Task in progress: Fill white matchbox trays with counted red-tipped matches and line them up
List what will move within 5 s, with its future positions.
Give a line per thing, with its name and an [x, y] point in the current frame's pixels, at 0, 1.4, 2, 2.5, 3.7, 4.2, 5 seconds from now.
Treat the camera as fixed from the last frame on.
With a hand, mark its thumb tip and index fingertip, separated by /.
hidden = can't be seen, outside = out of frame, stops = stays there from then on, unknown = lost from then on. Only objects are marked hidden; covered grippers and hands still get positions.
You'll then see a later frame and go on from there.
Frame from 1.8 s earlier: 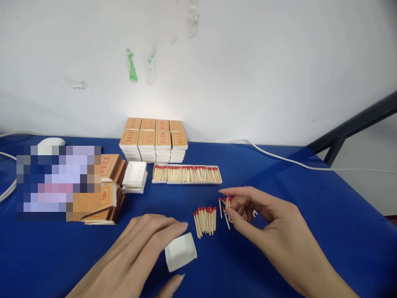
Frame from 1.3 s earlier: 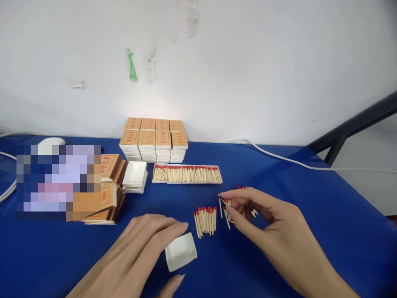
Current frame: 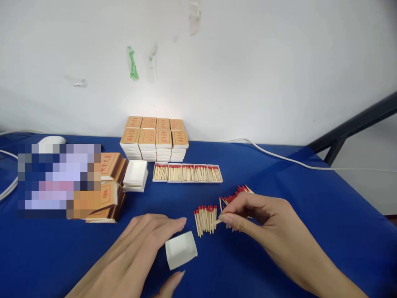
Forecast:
pinch of red-tipped matches: [220, 221] [209, 234] [198, 251] [200, 252] [196, 264] stops
left hand: [180, 259]/[178, 226] [170, 257]/[187, 226] [183, 247]/[191, 255] [184, 249]/[187, 259] [185, 251]/[189, 266] [182, 250]/[187, 265] [184, 258]/[196, 271]
right hand: [216, 216]/[224, 223] [212, 224]/[211, 227] [205, 256]/[199, 252] [205, 255]/[199, 242] [208, 274]/[197, 268] [201, 274]/[199, 267] [199, 265]/[199, 264]

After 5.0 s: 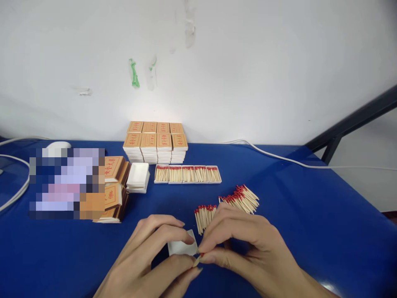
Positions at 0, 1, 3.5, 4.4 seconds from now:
pinch of red-tipped matches: [198, 259] [207, 217] hidden hidden
left hand: [186, 254]/[196, 265] [173, 250]/[191, 239] unknown
right hand: [199, 259]/[199, 257] [207, 208]/[206, 217] [228, 206]/[235, 222] [236, 212]/[240, 217]

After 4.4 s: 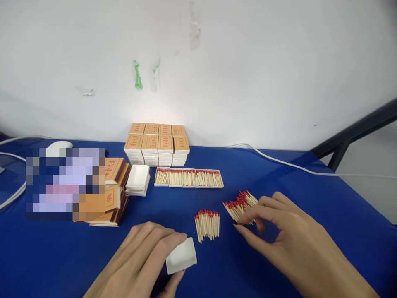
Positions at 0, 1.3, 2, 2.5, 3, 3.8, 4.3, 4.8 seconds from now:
right hand: [239, 219]/[243, 225] [231, 221]/[234, 225] [235, 214]/[236, 223] [234, 214]/[240, 227] [232, 214]/[237, 226] [237, 220]/[242, 234] [231, 215]/[236, 227] [229, 218]/[235, 232]

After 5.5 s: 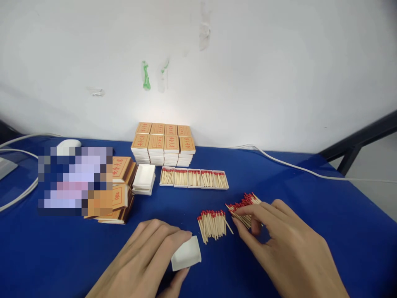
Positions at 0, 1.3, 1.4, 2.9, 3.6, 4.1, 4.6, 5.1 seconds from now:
bunch of red-tipped matches: [212, 225] [212, 225] [210, 225] [206, 217] [203, 217] [204, 219] [205, 214] [208, 219]
left hand: [174, 254]/[192, 242] [171, 254]/[191, 243] [171, 253]/[191, 243] [172, 257]/[186, 238] [167, 259]/[183, 233] [170, 253]/[183, 229] [167, 258]/[183, 231] [168, 257]/[181, 231]
right hand: [244, 212]/[245, 226] [227, 215]/[240, 231] [225, 216]/[238, 230] [206, 219]/[217, 222] [201, 219]/[205, 220] [203, 218]/[208, 222] [205, 213]/[208, 217] [202, 223]/[207, 221]

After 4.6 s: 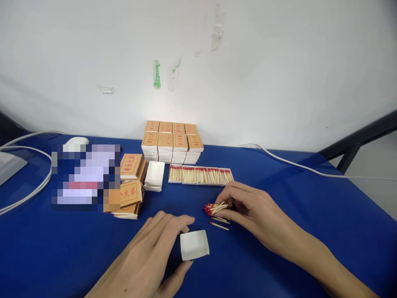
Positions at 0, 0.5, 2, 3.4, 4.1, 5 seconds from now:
white matchbox tray: [195, 245] [195, 245] [195, 245] [195, 245] [195, 245] [201, 252]
bunch of red-tipped matches: [215, 209] [219, 213] [197, 242] [199, 242] [199, 242] [202, 252]
left hand: [180, 250]/[196, 225] [180, 249]/[193, 224] [174, 249]/[179, 240] [184, 232]/[190, 239] [192, 249]/[198, 229] [194, 251]/[202, 235]
right hand: [215, 208]/[217, 212] [214, 217]/[218, 215] [205, 245]/[204, 248] [203, 260]/[202, 232] [207, 250]/[203, 224] [216, 214]/[221, 218]

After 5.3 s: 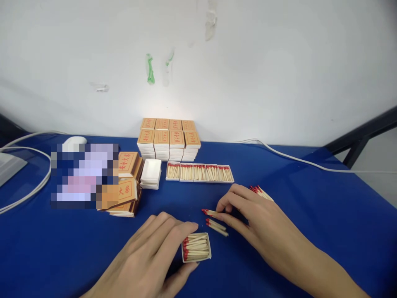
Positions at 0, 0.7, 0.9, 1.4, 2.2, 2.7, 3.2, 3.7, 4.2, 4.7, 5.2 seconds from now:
white matchbox tray: [196, 248] [195, 242] [195, 245] [192, 246] [195, 243] [197, 242] [195, 239] [191, 233] [190, 231] [192, 234] [195, 243]
bunch of red-tipped matches: [196, 248] [195, 242] [195, 245] [192, 246] [195, 243] [196, 242] [195, 239] [191, 233] [190, 231] [191, 234] [195, 243]
few red-tipped matches: [210, 213] [207, 220] [198, 242] hidden hidden hidden hidden hidden hidden hidden hidden
few red-tipped matches: [216, 227] [216, 227] [216, 227] [216, 227] [216, 227] [216, 227] [216, 227] [214, 237] [212, 232] [216, 221] [198, 242]
left hand: [188, 246]/[198, 230] [188, 244]/[195, 224] [188, 245]/[196, 223] [191, 249]/[198, 227] [189, 255]/[193, 247] [189, 252]/[193, 246] [187, 247]/[188, 248] [185, 239]/[186, 240] [184, 236]/[185, 233] [189, 247]/[172, 195] [191, 250]/[181, 199]
right hand: [214, 209]/[221, 218] [213, 215]/[214, 222] [206, 234]/[207, 241] [200, 247]/[206, 252] [204, 250]/[202, 254] [211, 221]/[212, 231] [215, 214]/[216, 216] [218, 225]/[225, 235] [218, 232]/[222, 237] [231, 223]/[225, 230] [207, 242]/[202, 246]

